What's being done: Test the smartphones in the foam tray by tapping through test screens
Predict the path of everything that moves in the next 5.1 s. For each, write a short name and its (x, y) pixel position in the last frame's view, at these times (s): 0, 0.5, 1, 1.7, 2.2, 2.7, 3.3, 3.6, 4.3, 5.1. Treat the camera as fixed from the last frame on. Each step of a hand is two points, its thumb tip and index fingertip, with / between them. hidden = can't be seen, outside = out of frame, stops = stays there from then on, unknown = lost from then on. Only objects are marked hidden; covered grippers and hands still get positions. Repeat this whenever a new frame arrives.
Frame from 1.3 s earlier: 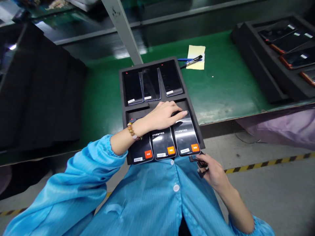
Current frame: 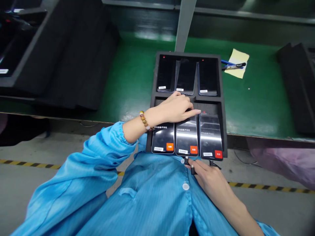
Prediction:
short black USB adapter cable: (193, 171) (184, 174) (171, 177) (165, 159) (165, 157) (167, 158) stops
left hand: (201, 112)/(191, 114) (202, 113)/(192, 113) (172, 101)/(171, 100) (170, 108)/(167, 110) (170, 108)/(168, 111) (161, 107)/(166, 101) (159, 110)/(158, 96) (156, 109)/(156, 97) (157, 108)/(156, 98) (161, 126)/(155, 106)
right hand: (196, 167)/(186, 162) (201, 171)/(194, 159) (165, 183)/(171, 181) (163, 162)/(170, 164) (163, 160)/(170, 161) (204, 148)/(207, 140) (218, 152)/(229, 131) (220, 148)/(227, 130) (224, 151)/(221, 136) (192, 162)/(182, 150)

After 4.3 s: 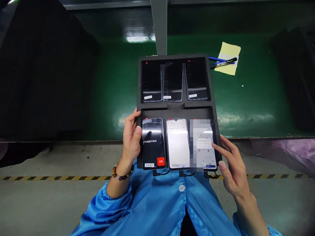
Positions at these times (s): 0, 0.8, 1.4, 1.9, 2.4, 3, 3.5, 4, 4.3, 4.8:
left hand: (140, 127)/(141, 113) (149, 143)/(140, 122) (149, 144)/(141, 124) (150, 146)/(141, 126) (146, 145)/(140, 126) (143, 143)/(140, 125) (142, 141)/(139, 125) (145, 128)/(142, 112) (175, 126)/(174, 88) (146, 100)/(137, 84)
right hand: (218, 162)/(213, 146) (183, 180)/(172, 168) (197, 165)/(186, 155) (174, 181)/(163, 175) (173, 181)/(161, 175) (177, 173)/(165, 167) (166, 164)/(157, 157) (213, 134)/(215, 117) (183, 123)/(186, 91) (210, 107)/(213, 88)

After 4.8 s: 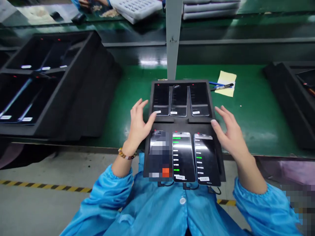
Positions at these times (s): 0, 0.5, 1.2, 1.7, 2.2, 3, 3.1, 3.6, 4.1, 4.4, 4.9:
short black USB adapter cable: (214, 190) (214, 190) (214, 190) (217, 200) (213, 210) (206, 229) (212, 235) (282, 192) (231, 109) stops
short black USB adapter cable: (190, 187) (190, 187) (190, 187) (190, 187) (184, 188) (206, 229) (212, 235) (282, 192) (231, 109) stops
short black USB adapter cable: (165, 185) (165, 185) (165, 185) (165, 185) (165, 185) (184, 199) (192, 204) (282, 193) (231, 109) stops
left hand: (157, 114)/(151, 102) (146, 120)/(151, 113) (139, 171)/(141, 185) (148, 182)/(156, 182) (159, 182)/(170, 182) (175, 206)/(182, 215) (187, 221)/(196, 221) (169, 162)/(178, 155) (146, 137)/(148, 131) (150, 136)/(148, 126) (151, 130)/(147, 121)
right hand: (211, 123)/(213, 107) (219, 135)/(219, 121) (206, 195)/(212, 191) (206, 194)/(210, 201) (179, 186)/(183, 186) (196, 216)/(196, 221) (205, 232)/(203, 229) (294, 139)/(286, 139) (230, 86)/(240, 84) (238, 116)/(248, 103) (225, 153)/(219, 139)

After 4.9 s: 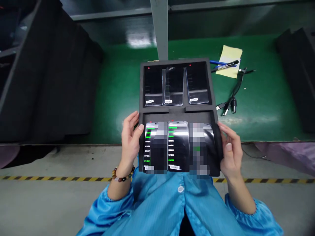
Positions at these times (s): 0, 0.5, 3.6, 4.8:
black foam tray of six smartphones: (178, 113) (178, 113) outside hidden
black foam tray of six smartphones: (6, 59) (6, 59) hidden outside
left hand: (143, 124)/(138, 113) (149, 137)/(140, 118) unknown
right hand: (226, 144)/(220, 129) (220, 162)/(209, 148) unknown

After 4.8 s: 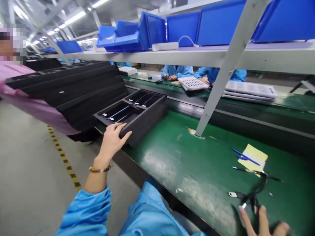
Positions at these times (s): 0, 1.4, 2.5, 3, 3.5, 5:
black foam tray of six smartphones: (130, 107) (180, 178) (190, 169) stops
left hand: (129, 131)/(125, 124) (164, 154)/(161, 147) (176, 174)/(195, 151) (171, 164)/(185, 141) (168, 165)/(185, 144) (195, 158)/(195, 145)
right hand: (233, 212)/(252, 191) (209, 193)/(215, 178) (194, 188)/(196, 152) (206, 190)/(210, 154) (204, 192)/(208, 156) (189, 151)/(197, 146)

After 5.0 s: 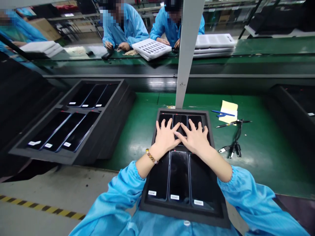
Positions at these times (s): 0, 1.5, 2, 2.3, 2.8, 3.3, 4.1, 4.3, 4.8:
left hand: (184, 136)/(180, 122) (175, 126)/(173, 114) (172, 121)/(171, 110) (172, 119)/(170, 109) (172, 117)/(170, 108) (173, 124)/(173, 111) (174, 126)/(171, 113) (175, 125)/(170, 114) (175, 114)/(173, 115)
right hand: (176, 133)/(182, 123) (191, 134)/(199, 122) (188, 131)/(203, 117) (190, 128)/(204, 116) (188, 127)/(203, 114) (175, 130)/(187, 115) (174, 128)/(186, 117) (186, 121)/(192, 117) (184, 116)/(187, 117)

